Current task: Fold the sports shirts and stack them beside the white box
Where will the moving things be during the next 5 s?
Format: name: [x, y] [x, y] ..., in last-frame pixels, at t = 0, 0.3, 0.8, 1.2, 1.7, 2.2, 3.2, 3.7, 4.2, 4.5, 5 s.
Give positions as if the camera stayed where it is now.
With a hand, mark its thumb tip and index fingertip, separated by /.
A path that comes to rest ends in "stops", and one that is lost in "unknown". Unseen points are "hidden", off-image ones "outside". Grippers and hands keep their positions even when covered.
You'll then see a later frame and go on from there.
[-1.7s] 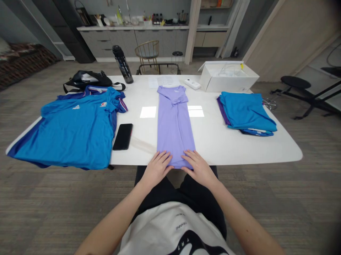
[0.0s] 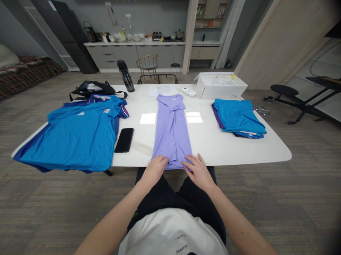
lavender sports shirt: [172, 130] [172, 130] [172, 131] [173, 134] [173, 142] [172, 114] [170, 115] [170, 115] [171, 116] [171, 116] [175, 97]
left hand: [166, 163]/[171, 161] [169, 168]/[173, 164] [158, 169]/[166, 164] [156, 171]/[166, 166] [159, 186]/[166, 183] [164, 114]/[165, 115] [172, 108]/[172, 105] [165, 104]/[162, 102] [162, 103]/[157, 103] [163, 105]/[159, 106] [167, 87]/[165, 88]
right hand: [186, 167]/[181, 163] [185, 170]/[180, 162] [190, 168]/[180, 163] [196, 172]/[184, 164] [196, 184]/[186, 181] [190, 117]/[186, 119] [172, 104]/[172, 103] [174, 104]/[175, 102] [176, 102]/[182, 102] [177, 105]/[180, 105] [188, 90]/[191, 89]

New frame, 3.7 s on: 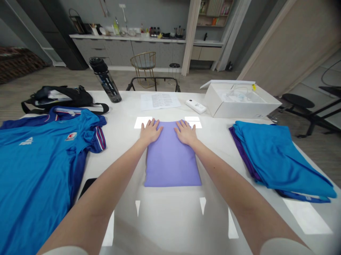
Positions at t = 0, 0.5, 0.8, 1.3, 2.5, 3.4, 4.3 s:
lavender sports shirt: [172, 154] [172, 155] [172, 156] [180, 144] [267, 157] [281, 155] [281, 155]
turquoise sports T-shirt with chest logos: [35, 177] [35, 177] [35, 177] [35, 177] [35, 177] [35, 177] [69, 182]
left hand: [162, 127]/[159, 121] [158, 123]/[152, 123] [160, 127]/[153, 127] [167, 117]/[164, 113] [270, 121]/[262, 123] [167, 146]/[173, 146] [32, 132]/[38, 124]
right hand: [176, 127]/[177, 122] [179, 123]/[187, 122] [181, 128]/[185, 127] [206, 119]/[209, 116] [302, 125]/[298, 123] [191, 149]/[190, 149] [81, 117]/[89, 108]

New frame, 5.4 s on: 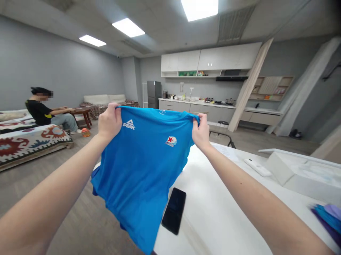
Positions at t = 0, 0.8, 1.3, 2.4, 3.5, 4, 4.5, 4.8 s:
turquoise sports T-shirt with chest logos: [143, 163] hidden [249, 209] [229, 218] [237, 228] [246, 231] [252, 244] [256, 252]
left hand: [119, 110]/[118, 107] [314, 45]/[253, 55] [215, 151]/[211, 151] [194, 157]/[189, 155] [220, 188]/[217, 178] outside/[211, 253] outside outside

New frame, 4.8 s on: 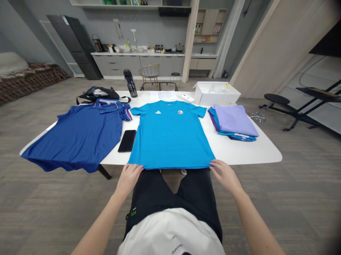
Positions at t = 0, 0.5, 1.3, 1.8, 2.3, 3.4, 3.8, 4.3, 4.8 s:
left hand: [142, 170]/[144, 167] [158, 131]/[159, 126] [140, 113]/[138, 114] [139, 111]/[137, 113] [137, 117]/[134, 119] [136, 109]/[132, 107] [149, 107]/[146, 103] [142, 109]/[139, 106] [160, 106]/[156, 104]
right hand: [211, 168]/[209, 164] [179, 132]/[178, 130] [139, 108]/[138, 107] [137, 108]/[137, 107] [137, 108]/[137, 106] [148, 109]/[152, 106] [176, 102]/[179, 101] [196, 108]/[199, 108] [176, 105]/[180, 104]

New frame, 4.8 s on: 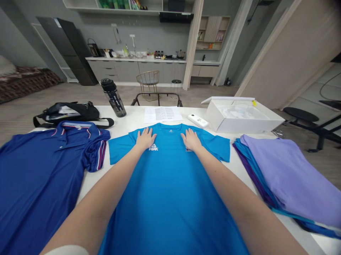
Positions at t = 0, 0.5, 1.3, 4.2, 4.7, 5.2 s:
turquoise sports T-shirt with chest logos: [170, 186] [170, 186] [170, 186] [167, 194] [161, 200] [161, 196]
left hand: [156, 134]/[152, 128] [143, 127]/[142, 122] [137, 137]/[135, 129] outside outside unknown

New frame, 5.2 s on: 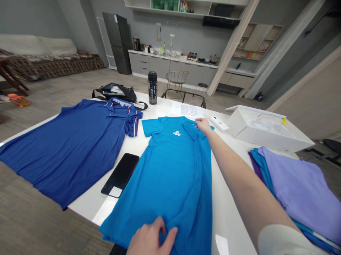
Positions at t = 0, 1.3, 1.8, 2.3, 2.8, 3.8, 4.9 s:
turquoise sports T-shirt with chest logos: [170, 176] [176, 177] [179, 165] [175, 167] [177, 164] [176, 169] [170, 179]
right hand: [194, 122]/[194, 121] [207, 132]/[206, 130] [205, 139]/[209, 142] [207, 137]/[211, 140] [209, 126]/[211, 126] [200, 129]/[201, 126] [195, 217]/[198, 208]

